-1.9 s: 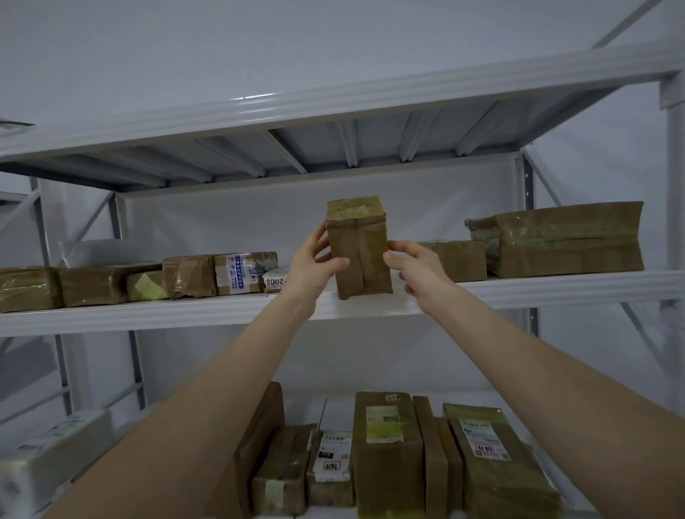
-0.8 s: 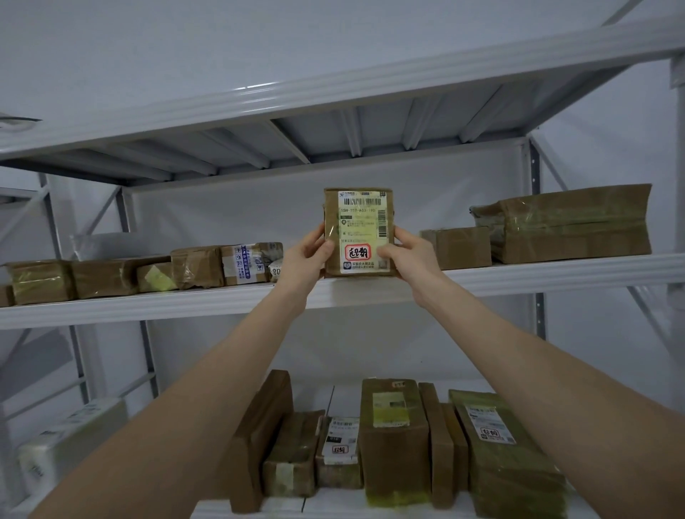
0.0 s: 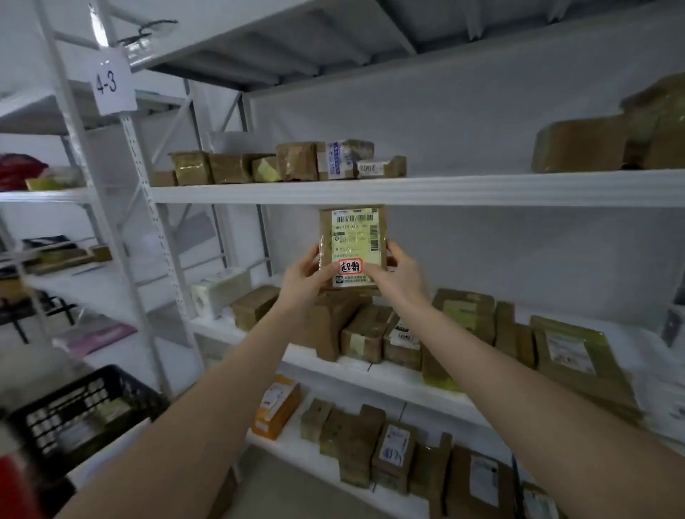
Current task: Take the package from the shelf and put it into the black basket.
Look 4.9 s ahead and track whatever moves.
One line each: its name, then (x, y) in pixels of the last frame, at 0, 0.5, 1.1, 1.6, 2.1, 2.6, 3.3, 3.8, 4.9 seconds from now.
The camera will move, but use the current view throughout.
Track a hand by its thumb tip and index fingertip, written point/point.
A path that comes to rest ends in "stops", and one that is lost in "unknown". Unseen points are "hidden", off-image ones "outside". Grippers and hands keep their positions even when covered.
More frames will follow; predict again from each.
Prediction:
small cardboard box with yellow-green label: (353, 247) (256, 392) (133, 429) (94, 400) (104, 432) (119, 435) (108, 419) (108, 419) hidden
left hand: (340, 268)/(330, 241) (245, 412)/(231, 387) (117, 443)/(110, 428) (84, 404)/(73, 401) (96, 434)/(91, 435) (110, 439)/(116, 437) (107, 433)/(103, 412) (136, 387)/(144, 360) (319, 285)/(325, 245)
right hand: (358, 260)/(374, 238) (263, 399)/(270, 383) (139, 431)/(144, 425) (98, 397)/(104, 392) (107, 434)/(122, 420) (121, 459)/(122, 433) (120, 429)/(122, 407) (148, 385)/(161, 360) (322, 285)/(338, 256)

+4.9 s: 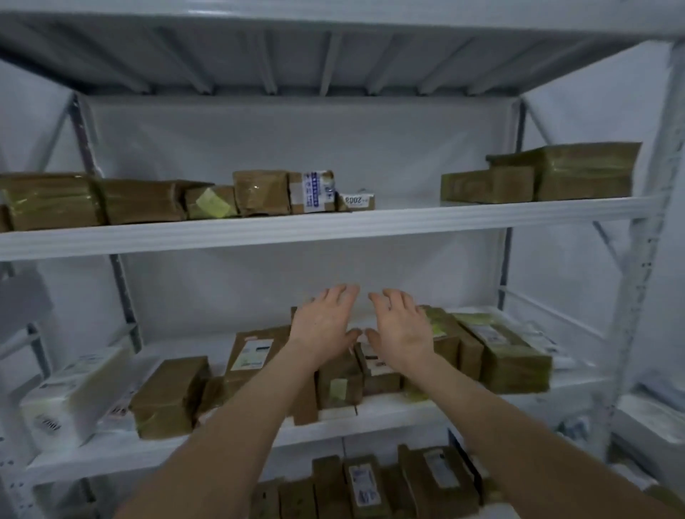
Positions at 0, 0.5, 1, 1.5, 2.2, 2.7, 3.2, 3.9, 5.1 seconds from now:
small flat box marked 2008: (355, 201) (355, 201) (366, 200) (420, 155) (443, 196) stops
small box with blue-printed tape and white label: (311, 192) (311, 192) (311, 192) (311, 192) (311, 192) (321, 190) (344, 171) (385, 166) (203, 432)
left hand: (362, 324)/(356, 278) (352, 192)/(344, 173) (361, 184)/(349, 179) (416, 171)/(426, 153) (383, 160)/(382, 139) (312, 156)/(301, 139) (333, 172)/(329, 168) (382, 184)/(375, 151) (206, 475)/(174, 436)
right hand: (365, 323)/(371, 288) (379, 197)/(391, 180) (380, 180)/(380, 193) (421, 178)/(433, 153) (392, 170)/(392, 157) (334, 181)/(336, 168) (361, 176)/(368, 164) (396, 184)/(402, 153) (217, 452)/(227, 408)

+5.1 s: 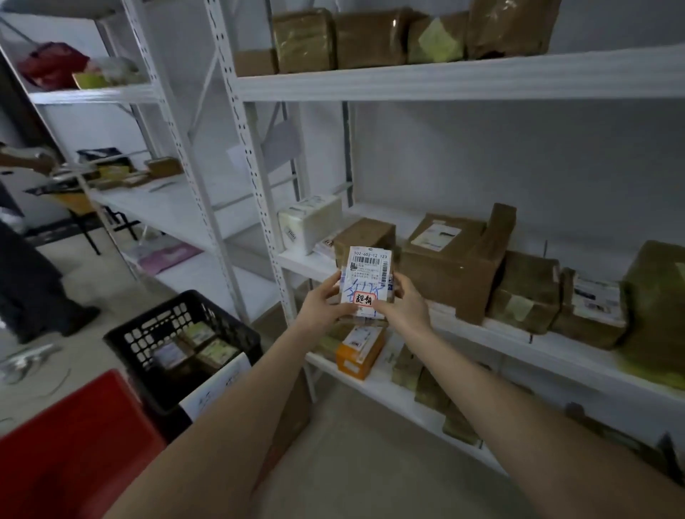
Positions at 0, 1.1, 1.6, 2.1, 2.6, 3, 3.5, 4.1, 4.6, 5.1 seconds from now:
small box with blue-printed tape and white label: (366, 281) (192, 348) (185, 375) (186, 380) (186, 380) (186, 380) hidden hidden hidden hidden
dented brown box with white and red label: (512, 27) (512, 27) (512, 27) (512, 27) (512, 27) (512, 27) (512, 27) (512, 27) (533, 11) outside
left hand: (357, 311)/(344, 273) (189, 352)/(176, 348) (186, 383)/(176, 382) (186, 377)/(175, 364) (221, 327)/(225, 306) (278, 312)/(288, 284) (379, 261)/(393, 218) (466, 4)/outside outside outside
right hand: (371, 300)/(389, 272) (198, 347)/(200, 334) (197, 373)/(195, 367) (195, 364)/(199, 354) (225, 319)/(233, 304) (291, 311)/(302, 292) (400, 263)/(419, 232) (509, 21)/outside outside outside

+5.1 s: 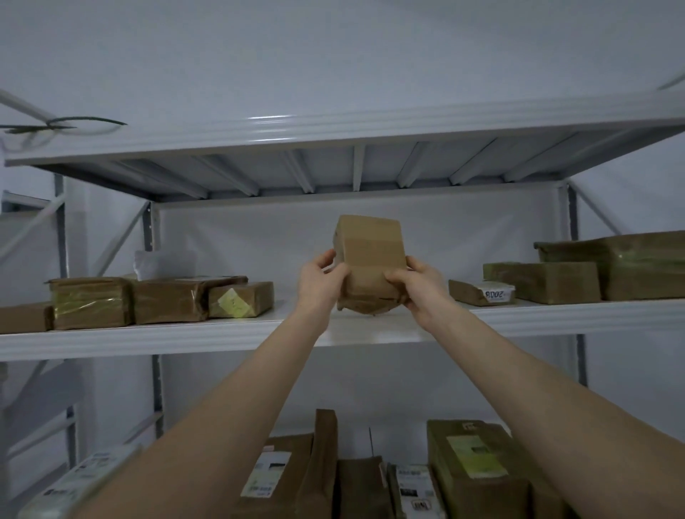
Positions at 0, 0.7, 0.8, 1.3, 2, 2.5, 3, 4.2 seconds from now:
dented brown box with white and red label: (369, 263) (382, 262) (381, 265) (391, 261) (386, 275) (381, 273) (383, 283) outside
left hand: (346, 268)/(337, 250) (348, 265)/(354, 247) (347, 277)/(354, 255) (370, 261)/(358, 260) (355, 235)/(355, 247) (370, 271)/(336, 244) (361, 284)/(359, 270) outside
right hand: (386, 277)/(386, 259) (418, 242)/(405, 258) (412, 246)/(404, 261) (411, 275)/(410, 263) (404, 286)/(415, 281) (399, 287)/(411, 286) (408, 301)/(406, 283) outside/(248, 496)

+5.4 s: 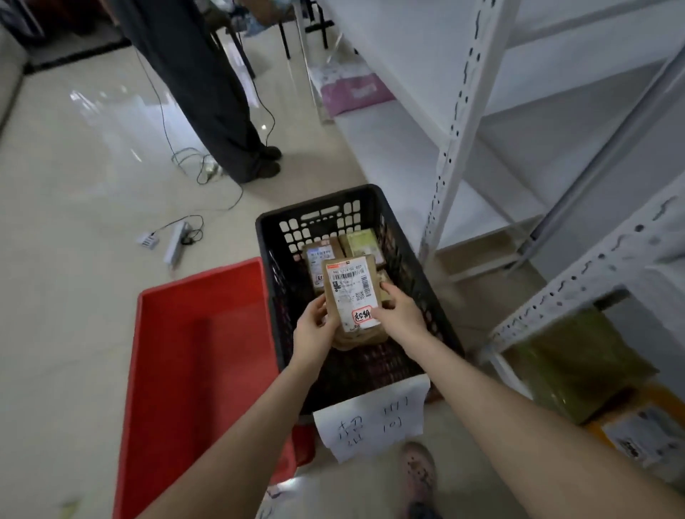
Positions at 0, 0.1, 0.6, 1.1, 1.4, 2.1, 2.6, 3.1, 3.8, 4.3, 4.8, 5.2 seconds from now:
dented brown box with white and red label: (354, 300) (358, 300) (361, 305) (353, 274) (345, 274) (375, 344) (381, 363) (384, 363) (384, 363) hidden hidden hidden
left hand: (344, 305)/(329, 293) (347, 309)/(333, 296) (350, 315)/(341, 297) (331, 275)/(328, 255) (340, 279)/(312, 281) (358, 329)/(337, 328) (370, 359)/(345, 346) (362, 349)/(349, 311) (478, 383)/(496, 323) unknown
right hand: (372, 308)/(380, 280) (374, 312)/(382, 281) (372, 311)/(379, 292) (365, 283)/(379, 272) (343, 259)/(358, 240) (366, 333)/(388, 311) (375, 359)/(392, 330) (379, 343)/(394, 314) (504, 410)/(576, 375) unknown

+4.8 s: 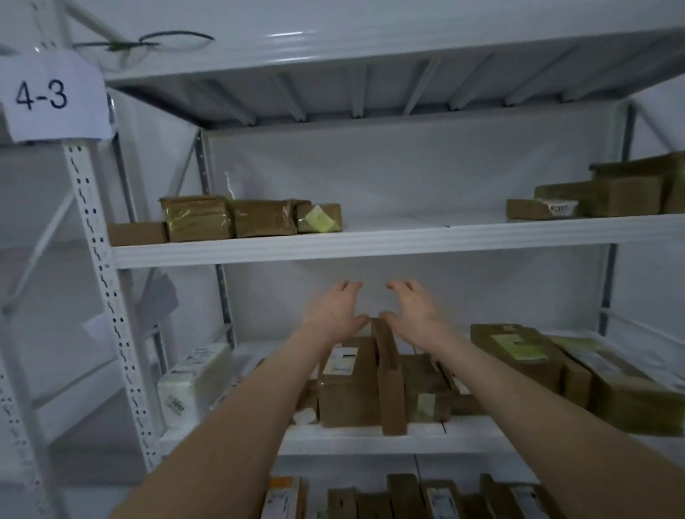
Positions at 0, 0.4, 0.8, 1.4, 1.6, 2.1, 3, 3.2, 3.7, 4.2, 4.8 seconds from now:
small brown box with yellow sticker: (319, 218) (319, 218) (344, 216) (399, 182) (428, 172) (430, 189) (441, 180) (446, 199) (454, 211) stops
long taped brown box with white label: (265, 217) (265, 217) (265, 217) (265, 217) (265, 217) (265, 217) (265, 217) (265, 217) (265, 217) (293, 217) (358, 183)
left hand: (368, 313)/(359, 277) (317, 214)/(317, 194) (324, 194)/(314, 186) (380, 191)/(380, 175) (399, 170)/(406, 161) (418, 172)/(419, 170) (433, 188)/(441, 169) (438, 189)/(450, 182) (314, 173)/(314, 159) (269, 183)/(266, 193) (329, 206)/(338, 187)
right hand: (379, 309)/(387, 281) (332, 219)/(337, 193) (347, 210)/(348, 202) (414, 186)/(418, 180) (456, 180)/(453, 163) (463, 185)/(460, 178) (455, 184)/(463, 168) (450, 195)/(456, 179) (318, 200)/(324, 180) (307, 202)/(310, 202) (374, 201)/(388, 168)

